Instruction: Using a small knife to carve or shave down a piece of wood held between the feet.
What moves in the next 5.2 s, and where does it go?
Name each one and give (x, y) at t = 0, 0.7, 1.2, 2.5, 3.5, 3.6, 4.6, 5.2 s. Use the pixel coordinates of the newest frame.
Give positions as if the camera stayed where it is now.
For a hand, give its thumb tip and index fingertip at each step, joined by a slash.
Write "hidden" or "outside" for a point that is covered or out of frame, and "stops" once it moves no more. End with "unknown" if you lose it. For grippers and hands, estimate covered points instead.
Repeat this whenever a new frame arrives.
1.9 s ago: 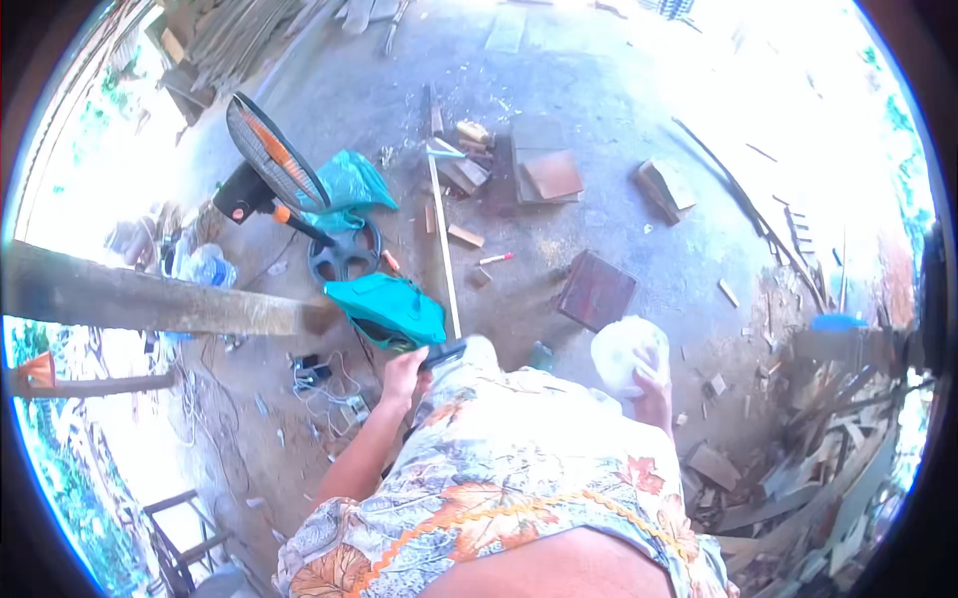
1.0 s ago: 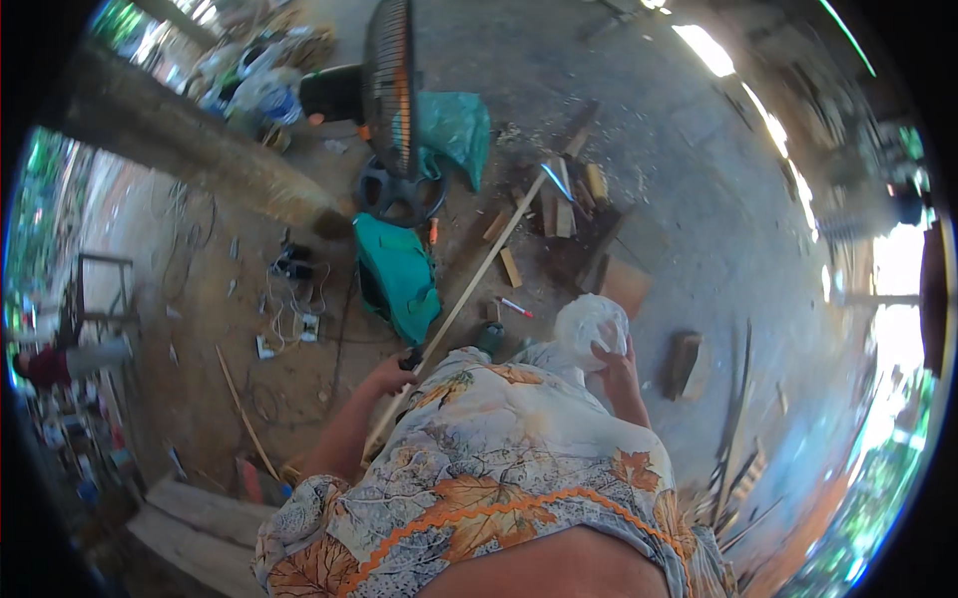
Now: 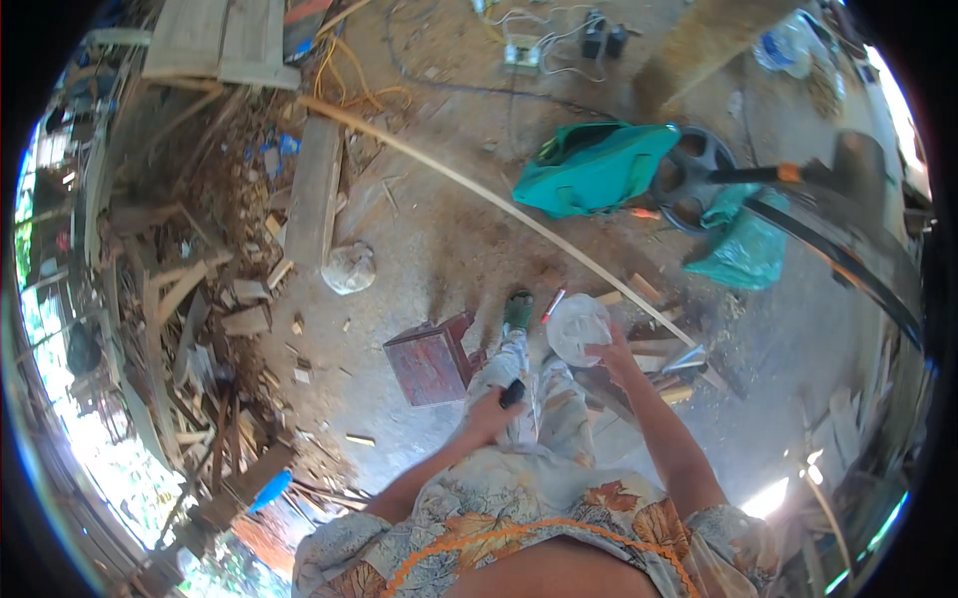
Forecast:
plastic cup in a clear bag: (578, 329) (468, 275) (479, 278) stops
black phone: (512, 393) (535, 424) (521, 421) (476, 358) (442, 379) stops
left hand: (524, 407)/(502, 393) (536, 418)/(516, 406) (535, 427)/(517, 412) (497, 369)/(481, 366) (485, 446)/(487, 432) unknown
right hand: (584, 352)/(593, 316) (471, 286)/(473, 263) (499, 287)/(508, 258) (581, 463)/(579, 437) (566, 482)/(563, 467) (566, 485)/(564, 470) (603, 496)/(590, 497) (598, 502)/(600, 492)

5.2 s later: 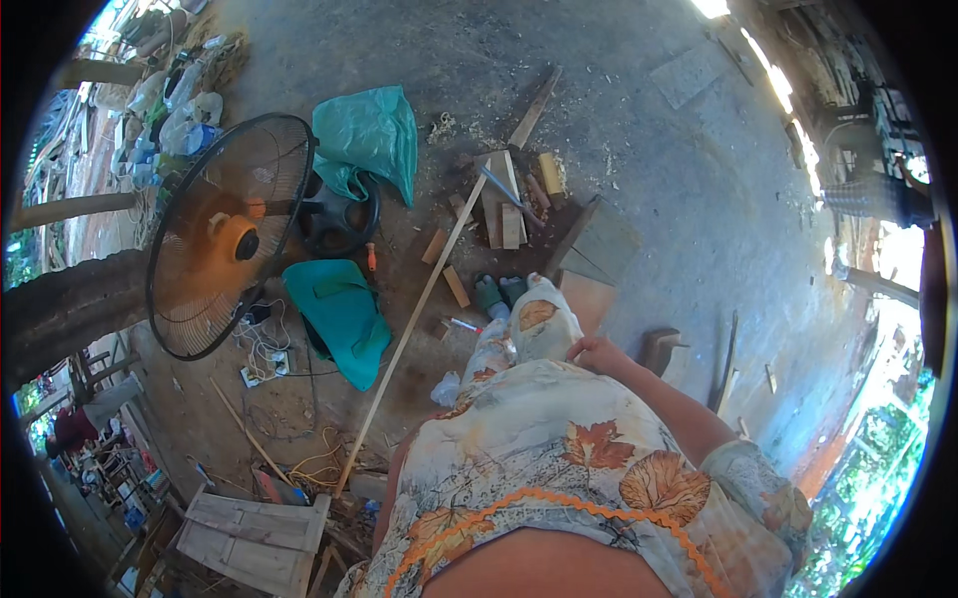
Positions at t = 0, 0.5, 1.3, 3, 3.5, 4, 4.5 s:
left hand: (443, 421)/(454, 422) (432, 399)/(448, 397) (523, 363)/(530, 355) (601, 405)/(601, 391) (613, 397)/(620, 390) (333, 379)/(343, 325) (309, 394)/(304, 339)
right hand: (579, 364)/(572, 358) (583, 352)/(580, 343) (594, 254)/(588, 256) (588, 286)/(587, 290) (647, 249)/(641, 251) (652, 230)/(645, 230) (577, 224)/(583, 222)

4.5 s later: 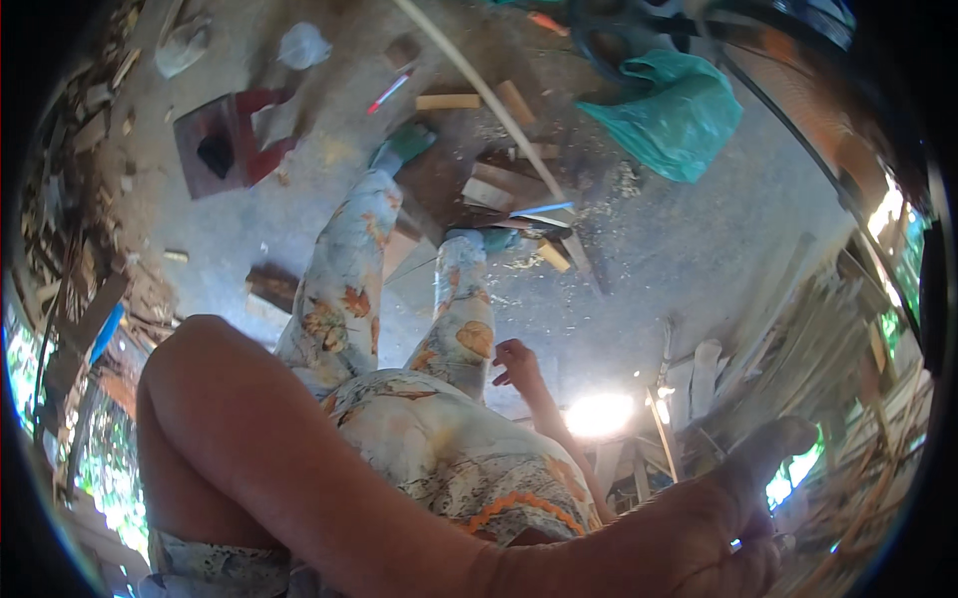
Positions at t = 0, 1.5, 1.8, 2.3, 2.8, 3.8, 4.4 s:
long thin wooden strip: (472, 75) (472, 75) (472, 75) (472, 75) (472, 75) (454, 51) (467, 58)
left hand: (791, 580)/(813, 480) (408, 250)/(431, 234) (394, 253)/(424, 236) (407, 238)/(429, 234) (482, 234)/(493, 228) (531, 161)/(545, 159) (533, 155)/(541, 148)
right hand: (497, 347)/(494, 347) (463, 260)/(465, 253) (477, 267)/(486, 245) (473, 278)/(487, 265) (516, 284)/(533, 273) (509, 290)/(528, 283) (481, 210)/(500, 216)

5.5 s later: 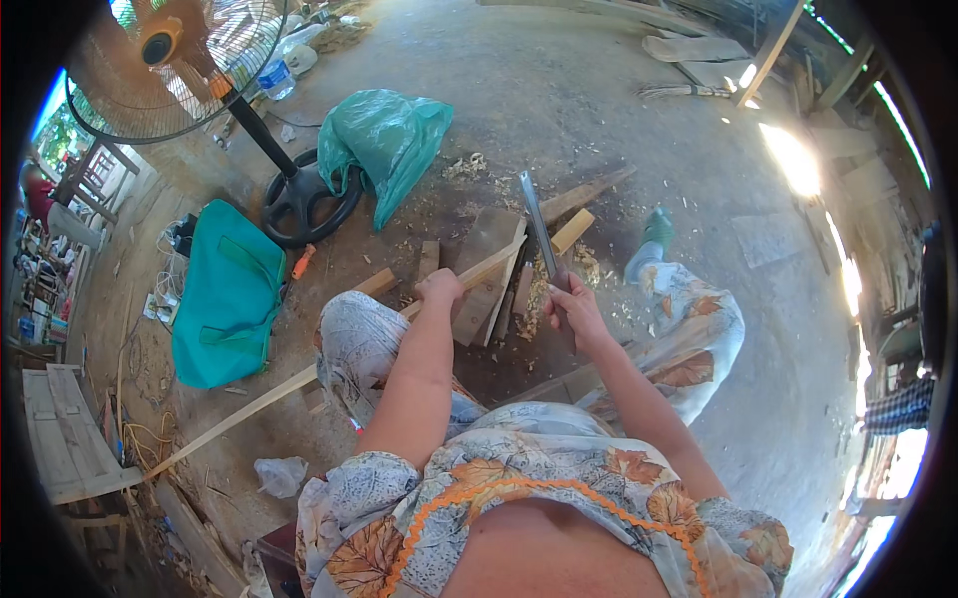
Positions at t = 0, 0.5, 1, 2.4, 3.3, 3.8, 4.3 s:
long thin wooden strip: (311, 374) (306, 365) (313, 350) (323, 356) (335, 349) (344, 344) (349, 341)
narrow saw-like blade with dark handle: (540, 233) (517, 262) (507, 256) (509, 265) (510, 266) (508, 254) (501, 246)
left hand: (455, 290)/(449, 285) (465, 274)/(459, 266) (470, 262)/(463, 255) (487, 266)/(477, 257) stops
right hand: (551, 286)/(553, 288) (529, 295)/(530, 298) (527, 288)/(526, 294) (536, 299)/(540, 296) (538, 302)/(539, 299) (530, 289)/(533, 287) (523, 278)/(527, 278)

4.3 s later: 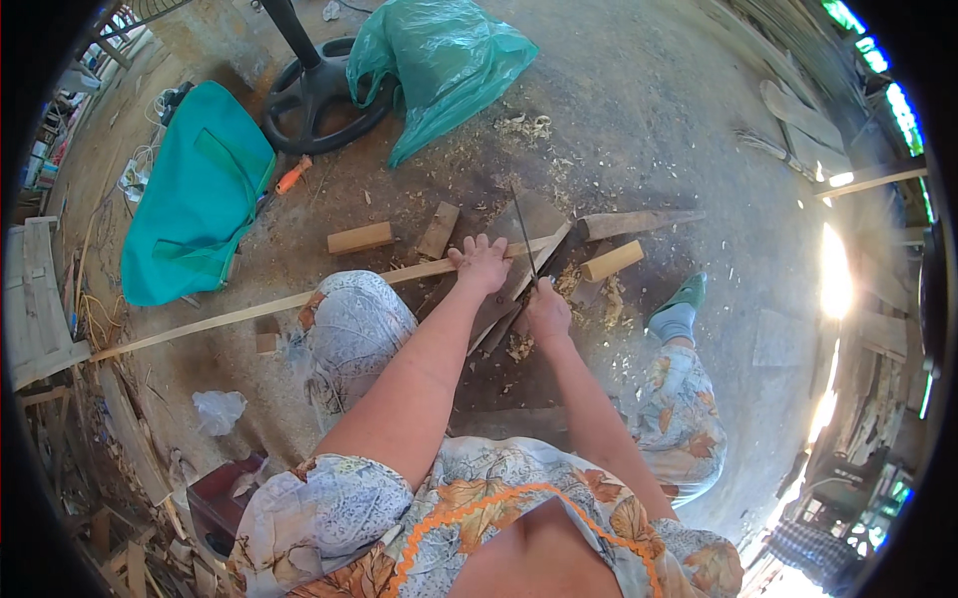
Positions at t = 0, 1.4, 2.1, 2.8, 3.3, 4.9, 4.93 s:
long thin wooden strip: (314, 298) (317, 298) (267, 312) (229, 324) (305, 301) (276, 327) (277, 329)
narrow saw-like blade with dark handle: (525, 239) (528, 252) (532, 257) (537, 263) (533, 297) (648, 304) (661, 300)
right hand: (537, 296)/(541, 295) (538, 310)/(543, 303) (536, 327)/(534, 315) (545, 315)/(549, 312) (543, 344)/(547, 343) (627, 383)/(629, 384) (639, 379)/(640, 381)

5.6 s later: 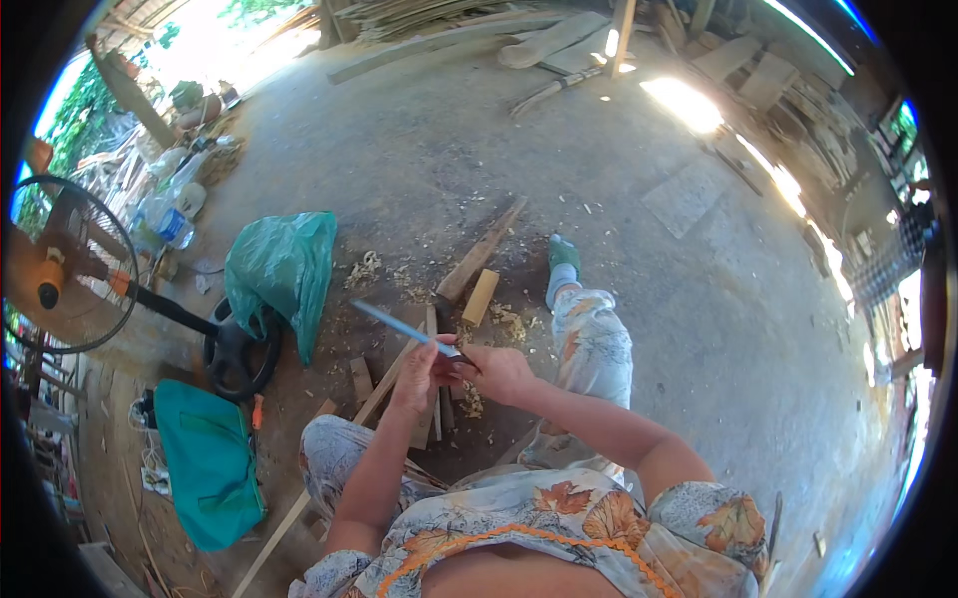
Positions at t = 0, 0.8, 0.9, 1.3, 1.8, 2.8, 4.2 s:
narrow saw-like blade with dark handle: (415, 333) (392, 335) (390, 335) (399, 320) (402, 324) (401, 321) (414, 321)
left hand: (433, 339)/(451, 344) (418, 339)/(429, 341) (419, 340)/(430, 341) (441, 351)/(452, 347) (447, 352)/(451, 347) (444, 353)/(448, 351) (456, 363)/(449, 362)
right hand: (460, 365)/(471, 361) (450, 359)/(462, 362) (451, 359)/(462, 363) (451, 346)/(455, 368) (456, 343)/(464, 352) (452, 370)/(460, 360) (473, 371)/(453, 348)

